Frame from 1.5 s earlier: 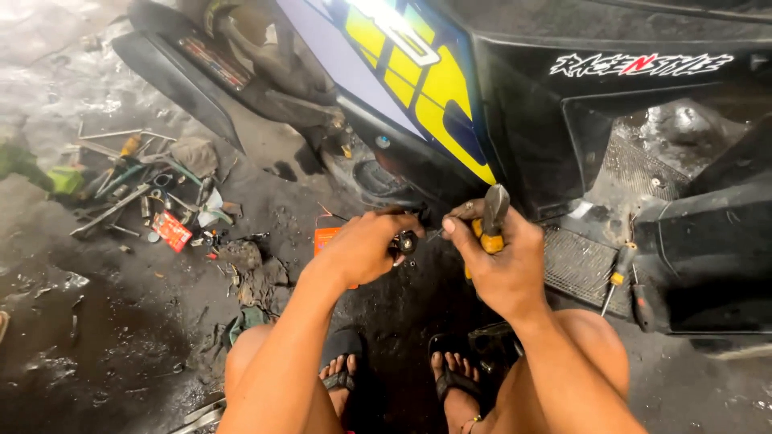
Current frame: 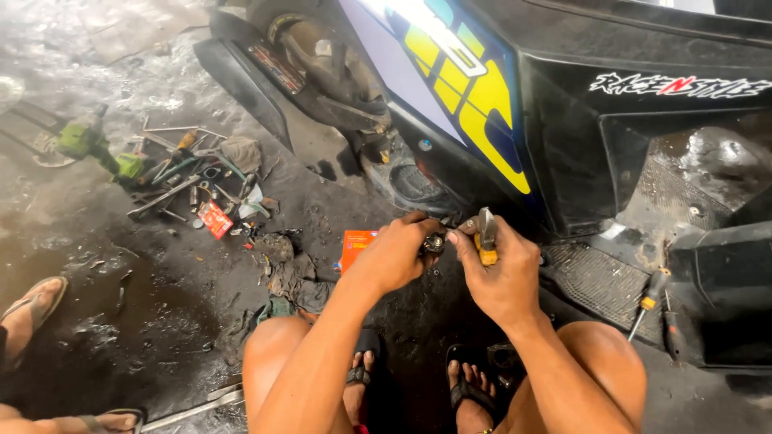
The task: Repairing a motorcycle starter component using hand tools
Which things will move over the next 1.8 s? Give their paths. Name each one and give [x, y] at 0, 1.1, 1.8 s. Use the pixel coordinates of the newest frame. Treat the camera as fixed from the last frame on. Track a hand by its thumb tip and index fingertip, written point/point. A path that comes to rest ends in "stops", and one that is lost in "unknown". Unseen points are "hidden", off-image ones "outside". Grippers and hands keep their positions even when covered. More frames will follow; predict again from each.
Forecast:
yellow-handled pliers: [486, 245] [494, 229] [480, 237]
right hand: [454, 230]/[467, 234] [462, 211]/[475, 214] [448, 221]/[463, 224]

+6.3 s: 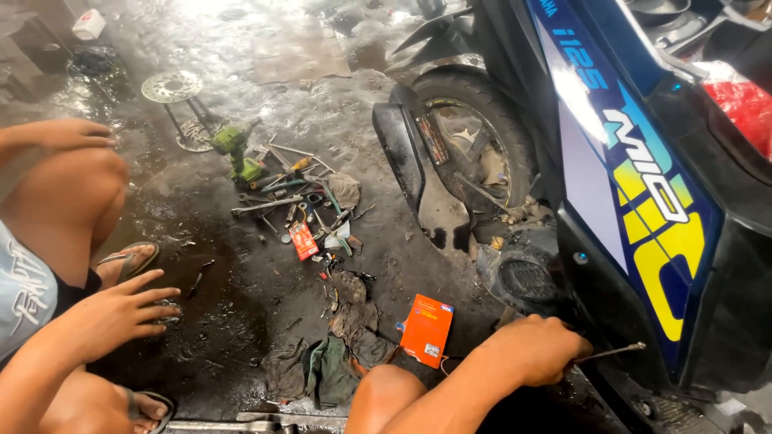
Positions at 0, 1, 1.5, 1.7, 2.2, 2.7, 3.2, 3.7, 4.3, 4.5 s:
small metal starter component with cable: [581, 358] [572, 353] [563, 350] [563, 350] [563, 350] [562, 350] [564, 352] [561, 352] [566, 354] [568, 355]
left hand: [556, 361]/[582, 360] [551, 364]/[571, 359] [543, 360]/[557, 357] [543, 359]/[554, 358] [544, 360]/[556, 358] [542, 360]/[554, 356] [543, 361]/[556, 352] [541, 361]/[554, 353] [545, 357]/[543, 359] [549, 358]/[543, 360]

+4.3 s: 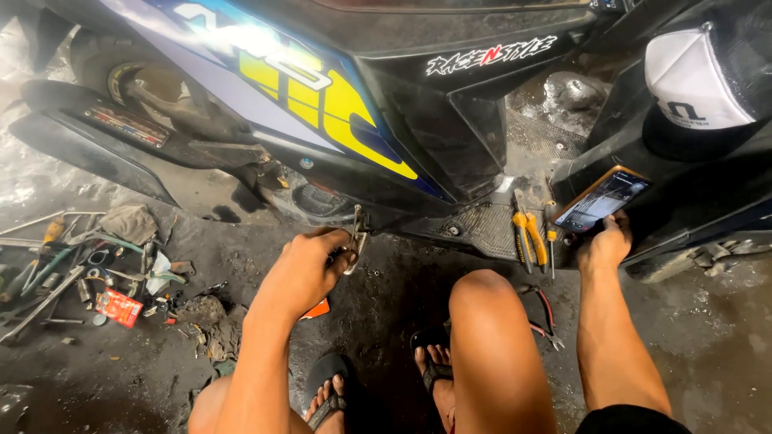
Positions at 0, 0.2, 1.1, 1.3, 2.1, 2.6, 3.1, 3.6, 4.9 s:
yellow-handled pliers: [526, 225] [526, 225] [526, 225] [526, 225] [526, 225] [526, 225] [526, 225] hidden [473, 191]
left hand: [342, 259]/[341, 262] [343, 258]/[341, 262] [347, 264]/[353, 252] [347, 262]/[351, 249] [353, 252]/[355, 235] [359, 256]/[362, 236] [355, 254]/[358, 245] [361, 245]/[363, 244] [360, 243]/[372, 239]
right hand: [604, 217]/[610, 209] [606, 219]/[613, 209] [550, 224]/[550, 212] [460, 218]/[449, 203] [350, 227]/[346, 215] [360, 223]/[351, 216] [370, 231]/[370, 222] [473, 191]/[473, 173] [500, 221]/[485, 182]

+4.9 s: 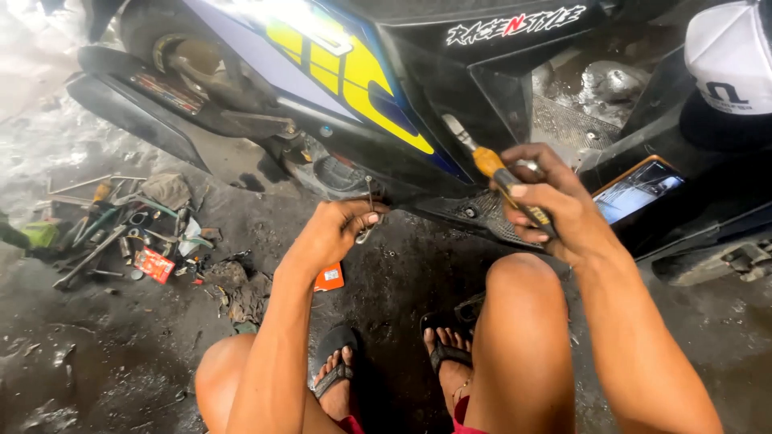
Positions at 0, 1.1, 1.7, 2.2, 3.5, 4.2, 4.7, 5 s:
yellow-handled pliers: [492, 166] [384, 139] [388, 145] [380, 161] [382, 172] [394, 175] [405, 174] [449, 170]
small metal starter component with cable: [367, 218] [370, 217] [370, 218] [369, 218] [369, 216] [377, 224] [382, 218] [382, 220]
left hand: [378, 213]/[390, 210] [369, 214]/[391, 212] [367, 213]/[390, 214] [368, 213]/[388, 213] [367, 208]/[379, 217] [376, 228]/[381, 219] stops
right hand: [517, 196]/[505, 158] [385, 175]/[380, 167] [387, 182]/[380, 176] [388, 193]/[379, 195] [393, 203]/[383, 208] [404, 213]/[394, 211] [413, 209]/[399, 185] [438, 219]/[451, 158]

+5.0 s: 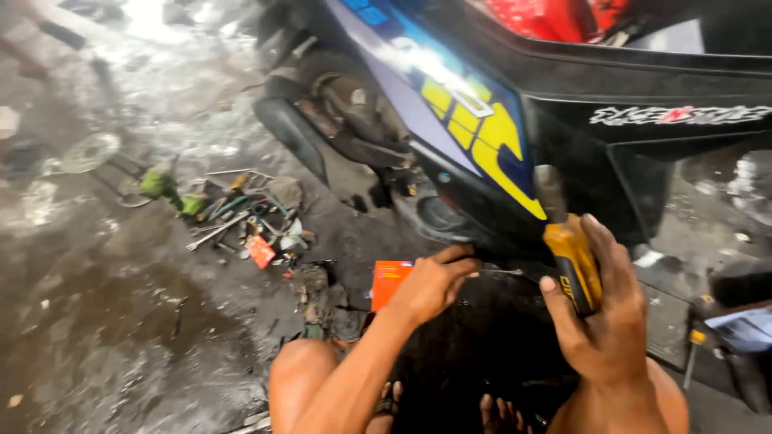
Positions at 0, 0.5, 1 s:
yellow-handled pliers: [566, 241] [629, 315] [538, 282]
right hand: [544, 287]/[574, 231] [567, 323]/[621, 301] [543, 319]/[533, 313]

